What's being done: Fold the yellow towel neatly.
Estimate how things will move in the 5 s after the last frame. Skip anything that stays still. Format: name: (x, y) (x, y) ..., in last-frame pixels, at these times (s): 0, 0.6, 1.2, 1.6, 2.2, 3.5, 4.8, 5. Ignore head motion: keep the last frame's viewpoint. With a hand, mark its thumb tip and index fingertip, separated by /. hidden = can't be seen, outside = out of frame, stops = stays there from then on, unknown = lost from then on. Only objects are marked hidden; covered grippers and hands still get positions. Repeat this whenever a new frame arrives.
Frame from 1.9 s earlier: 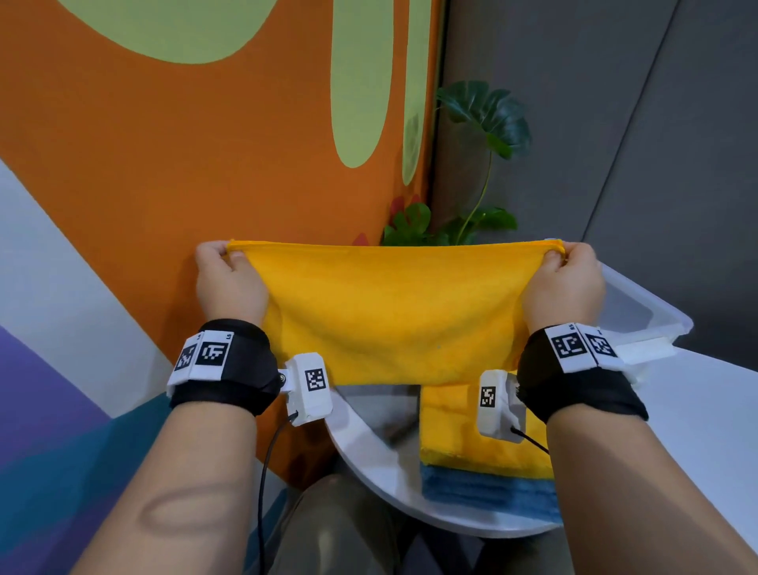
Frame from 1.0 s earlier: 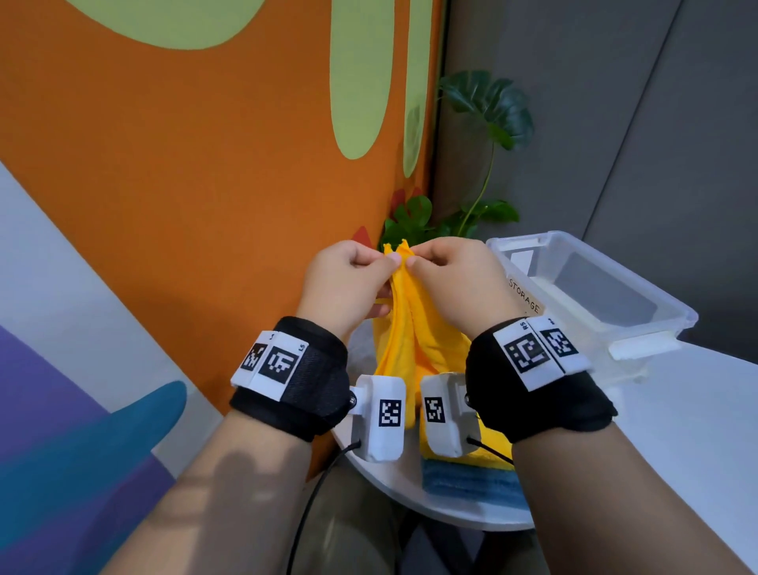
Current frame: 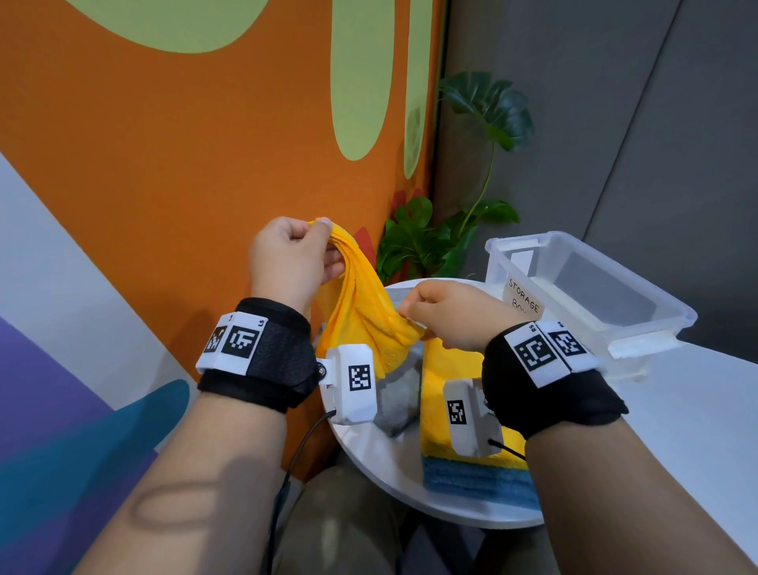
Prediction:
yellow towel: (365, 311) (368, 304) (374, 320) (384, 331) (431, 333) (505, 389) (497, 379) (494, 381)
left hand: (322, 218)/(322, 233) (309, 220)/(308, 232) (328, 237)/(318, 248) (384, 240)/(364, 251) (364, 285)/(360, 303) (449, 365)/(428, 321) (466, 380)/(454, 345) (468, 384)/(454, 348)
right hand: (400, 306)/(403, 318) (437, 306)/(434, 305) (398, 295)/(418, 293) (379, 304)/(395, 288) (452, 284)/(434, 276) (533, 403)/(542, 352) (492, 373)/(518, 350) (491, 379)/(526, 351)

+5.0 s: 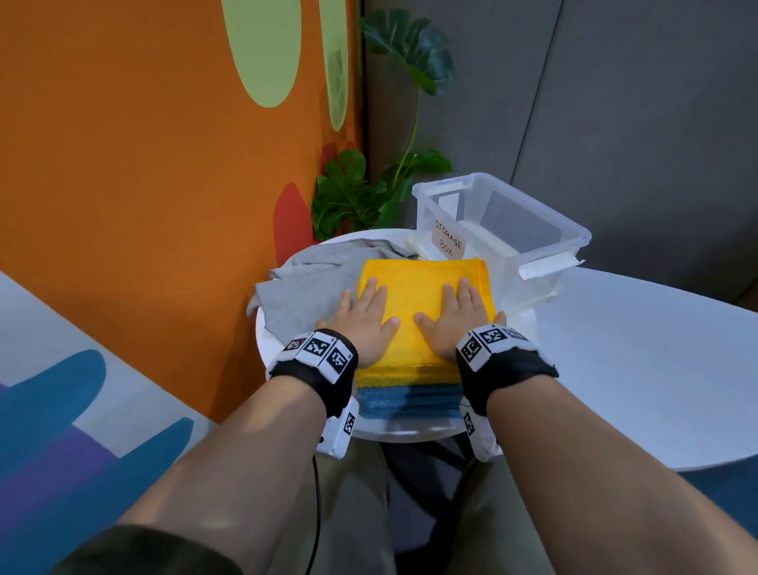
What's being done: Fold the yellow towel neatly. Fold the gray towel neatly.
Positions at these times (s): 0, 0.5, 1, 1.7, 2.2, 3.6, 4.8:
yellow towel: (412, 308) (392, 311) stops
gray towel: (310, 293) (310, 293) (310, 293) (312, 295) (312, 278) (280, 239) (284, 255)
left hand: (397, 319)/(384, 289) (390, 320)/(372, 287) (375, 314)/(365, 284) (303, 352)/(302, 339) (286, 278)/(272, 287) (270, 179)/(291, 167) (280, 272)/(276, 275)
right hand: (417, 312)/(449, 284) (415, 318)/(457, 286) (383, 260)/(402, 262) (363, 304)/(380, 285) (365, 305)/(382, 288) (273, 203)/(301, 201) (341, 169)/(345, 137)

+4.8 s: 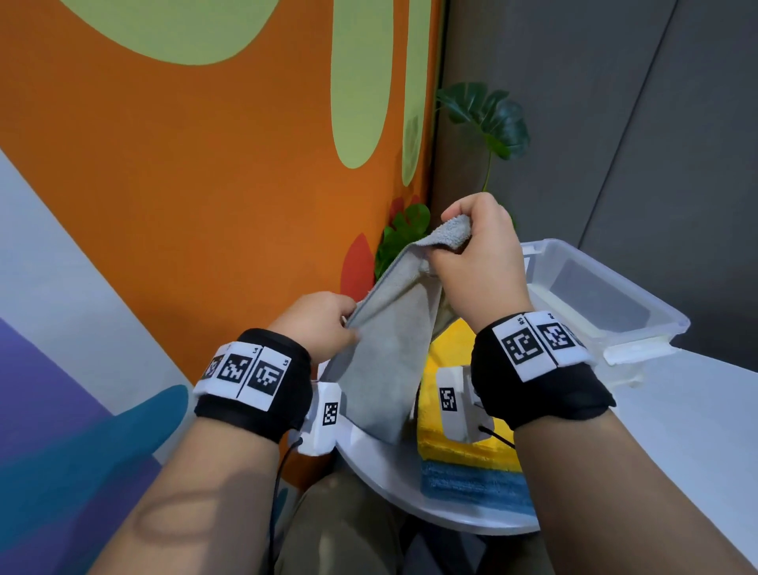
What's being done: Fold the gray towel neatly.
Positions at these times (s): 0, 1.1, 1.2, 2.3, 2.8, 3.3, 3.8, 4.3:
gray towel: (391, 338) (366, 275) (369, 297) (378, 357) (383, 358) (382, 347) (381, 349) (384, 342)
left hand: (358, 331)/(355, 334) (229, 137)/(229, 125) (250, 162)/(251, 151) (340, 261)/(344, 245) (351, 282)/(348, 279) (316, 281)/(323, 286) (350, 313)/(357, 311) (326, 287)/(312, 279)
right hand: (434, 244)/(444, 216) (503, 211)/(533, 150) (515, 219)/(529, 166) (389, 273)/(383, 275) (385, 263)/(380, 263) (416, 236)/(405, 241) (410, 271)/(412, 229) (440, 257)/(430, 231)

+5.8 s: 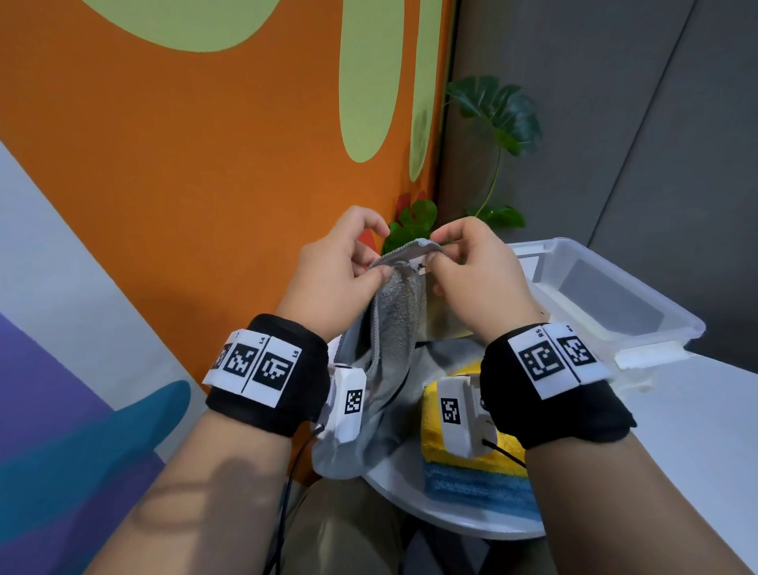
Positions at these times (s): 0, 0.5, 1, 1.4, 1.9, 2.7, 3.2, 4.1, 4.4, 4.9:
gray towel: (388, 353) (385, 354) (385, 353) (386, 353) (387, 354) (376, 339) (370, 276) (371, 260) (366, 250) (358, 257)
left hand: (391, 268)/(390, 239) (382, 263)/(382, 234) (381, 253)/(401, 250) (386, 255)/(404, 256) (404, 261)/(384, 287) (379, 223)/(408, 219) (274, 180)/(290, 165) (221, 139)/(241, 123) (180, 138)/(195, 124) (158, 152)/(173, 137)
right hand: (431, 248)/(431, 237) (385, 288)/(417, 251) (418, 257)/(418, 256) (411, 251)/(411, 254) (409, 253)/(413, 254) (385, 287)/(394, 299) (470, 260)/(456, 258) (490, 276)/(494, 280) (501, 230)/(503, 245) (486, 259)/(488, 274)

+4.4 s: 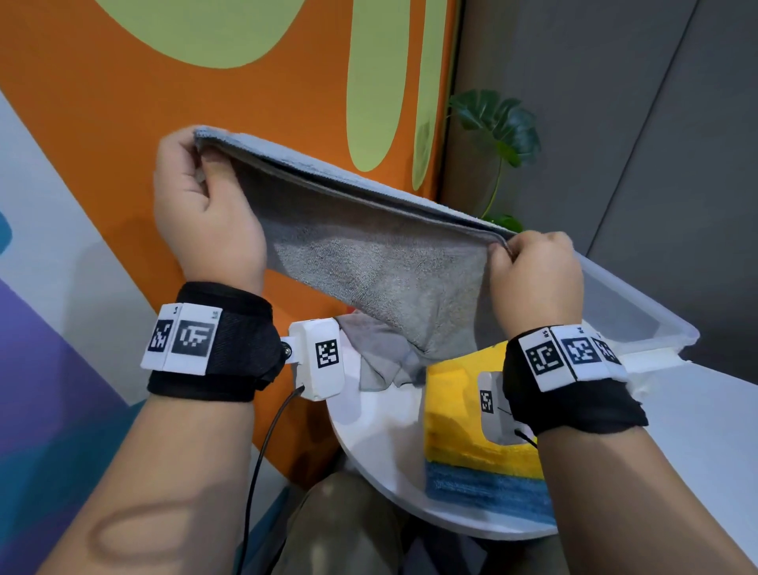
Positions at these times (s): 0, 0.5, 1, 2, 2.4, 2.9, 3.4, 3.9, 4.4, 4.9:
gray towel: (373, 255) (365, 262) (360, 270) (371, 335) (394, 342) (372, 308) (373, 289) (370, 285) (359, 299) (364, 305)
left hand: (204, 148)/(218, 136) (182, 161)/(196, 147) (181, 182)/(191, 172) (260, 220)/(274, 230) (414, 299)/(400, 283) (366, 243)/(372, 253) (352, 223)/(364, 229) (341, 221)/(354, 222) (305, 228)/(314, 234) (319, 238)/(325, 251)
right hand: (501, 238)/(503, 253) (487, 265)/(489, 280) (488, 265)/(500, 298) (440, 267)/(444, 254) (407, 280)/(417, 259) (399, 311)/(412, 299) (437, 292)/(436, 278) (429, 292)/(439, 300) (429, 277)/(431, 294) (453, 302)/(430, 297)

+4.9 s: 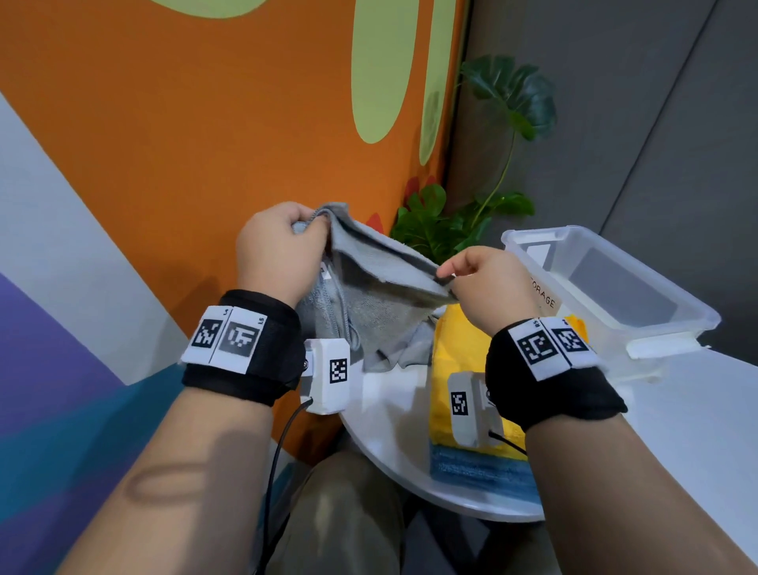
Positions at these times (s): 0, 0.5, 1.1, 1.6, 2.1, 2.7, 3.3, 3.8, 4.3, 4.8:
gray towel: (370, 285) (390, 302) (402, 302) (403, 302) (413, 305) (417, 271) (427, 277) (435, 286) stops
left hand: (322, 212)/(328, 226) (373, 240)/(363, 260) (398, 249)/(394, 256) (376, 255)/(396, 257) (366, 219)/(372, 229) (259, 223)/(268, 226) (249, 194)/(254, 210) (268, 206)/(263, 198) (279, 205)/(273, 205) (263, 193)/(258, 195)
right hand: (463, 282)/(439, 277) (393, 266)/(414, 248) (418, 252)/(426, 251) (425, 245)/(423, 240) (483, 214)/(476, 219) (625, 212)/(620, 210) (640, 227)/(630, 235) (649, 240)/(638, 247) stops

